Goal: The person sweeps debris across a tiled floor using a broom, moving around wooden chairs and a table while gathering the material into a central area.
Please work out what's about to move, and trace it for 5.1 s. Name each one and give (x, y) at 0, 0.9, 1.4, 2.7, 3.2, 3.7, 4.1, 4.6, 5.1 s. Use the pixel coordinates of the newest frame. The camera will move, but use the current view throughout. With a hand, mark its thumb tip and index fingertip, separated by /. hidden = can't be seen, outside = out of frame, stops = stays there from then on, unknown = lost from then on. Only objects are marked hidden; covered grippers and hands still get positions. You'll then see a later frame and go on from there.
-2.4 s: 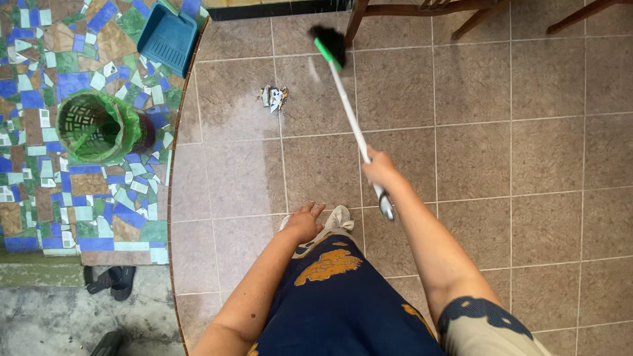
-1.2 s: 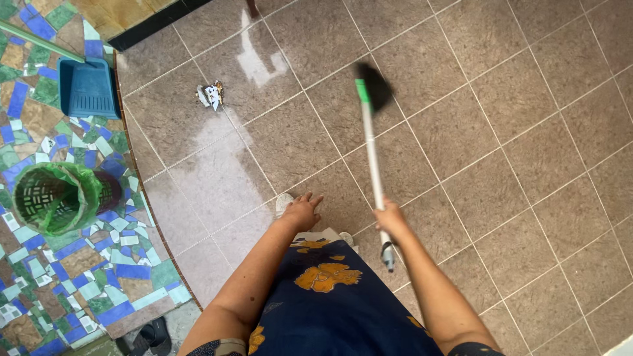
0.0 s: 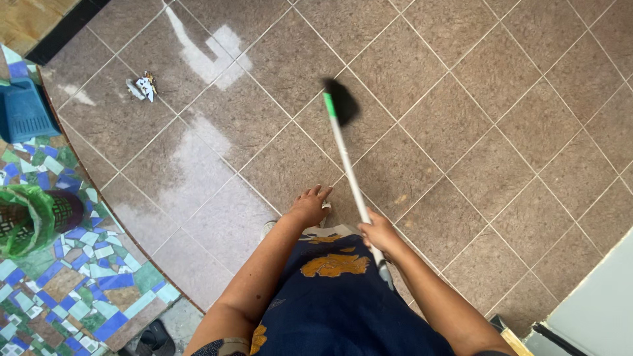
broom with white handle and green head: (350, 174) (340, 220) (299, 177) (353, 187) (357, 200) (318, 160) (345, 157) (274, 116) (331, 104)
left hand: (328, 211)/(330, 188) (344, 261)/(357, 248) (323, 230)/(326, 217) (366, 219)/(377, 211) (351, 226)/(358, 223) (333, 195)/(340, 190) (346, 194)/(353, 187) (295, 153)/(299, 142) (335, 144)/(343, 127)
right hand: (360, 228)/(365, 208) (351, 270)/(350, 252) (325, 242)/(326, 221) (379, 245)/(371, 228) (352, 238)/(352, 230) (342, 214)/(338, 201) (340, 214)/(347, 195) (297, 166)/(296, 151) (336, 158)/(339, 137)

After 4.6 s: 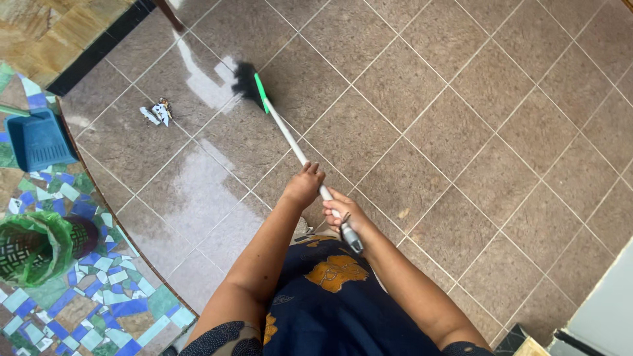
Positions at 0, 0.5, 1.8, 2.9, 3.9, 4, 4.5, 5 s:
broom with white handle and green head: (299, 153) (357, 142) (321, 155) (279, 138) (285, 117) (291, 109) (438, 95) (365, 99)
left hand: (318, 188)/(321, 176) (360, 179)/(367, 163) (347, 187)/(347, 172) (303, 163)/(299, 145) (322, 152)/(325, 131) (323, 151)/(330, 126) (342, 160)/(356, 133) (346, 151)/(353, 122)
right hand: (327, 204)/(322, 187) (366, 195)/(365, 174) (349, 198)/(341, 180) (316, 179)/(309, 162) (330, 162)/(323, 147) (339, 159)/(334, 140) (431, 138)/(432, 134) (382, 149)/(381, 127)

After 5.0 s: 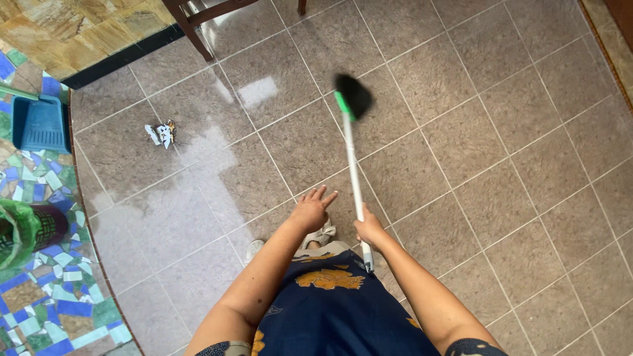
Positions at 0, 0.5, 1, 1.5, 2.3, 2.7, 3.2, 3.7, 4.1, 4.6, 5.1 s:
broom with white handle and green head: (354, 172) (358, 120) (366, 132) (349, 120) (296, 67) (316, 109) (363, 122) (327, 153) (290, 169) (315, 202) (281, 193)
left hand: (324, 216)/(337, 191) (342, 199)/(351, 174) (331, 188)/(337, 163) (319, 190)/(323, 163) (297, 202)/(292, 177) (306, 192)/(300, 168) (332, 178)/(331, 151) (317, 201)/(313, 174) (298, 216)/(297, 189) (297, 221)/(296, 195) (292, 230)/(276, 205)
right hand: (357, 223)/(362, 202) (388, 183)/(390, 159) (369, 179)/(374, 162) (368, 176)/(370, 153) (318, 102)/(317, 84) (354, 149)/(343, 126) (414, 170)/(405, 146) (354, 198)/(348, 175) (334, 215)/(330, 189) (343, 236)/(338, 213) (343, 229)/(328, 200)

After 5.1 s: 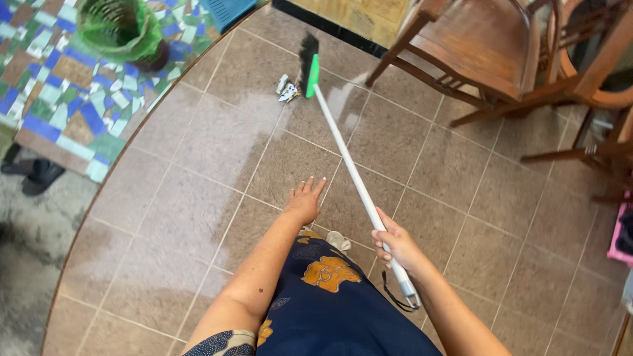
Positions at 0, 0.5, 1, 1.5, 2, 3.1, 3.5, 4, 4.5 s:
broom with white handle and green head: (352, 170) (278, 226) (333, 183) (271, 299) (265, 275) (215, 311) (215, 221) (278, 192) (171, 296)
left hand: (317, 207)/(324, 178) (304, 233)/(292, 222) (327, 247)/(312, 229) (284, 289)/(265, 279) (307, 308)/(301, 282) (264, 314)/(249, 307) (268, 288)/(246, 276) (254, 259)/(233, 248) (199, 279)/(194, 284)
right hand: (375, 236)/(376, 208) (337, 253)/(322, 233) (366, 216)/(358, 202) (333, 316)/(323, 301) (321, 285)/(312, 274) (264, 302)/(260, 295) (261, 228)/(259, 224) (307, 217)/(304, 210) (224, 299)/(213, 288)

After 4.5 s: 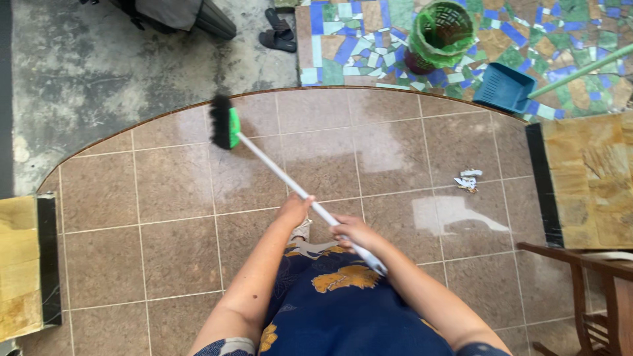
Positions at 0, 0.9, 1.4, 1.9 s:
broom with white handle and green head: (295, 186) (400, 178) (431, 190) (436, 193)
left hand: (312, 198)/(298, 195) (332, 189)/(327, 175) (356, 196)/(351, 183) (372, 208)/(366, 194)
right hand: (333, 232)/(326, 216) (402, 218)/(403, 210) (418, 237)/(426, 225) (432, 235)/(434, 227)

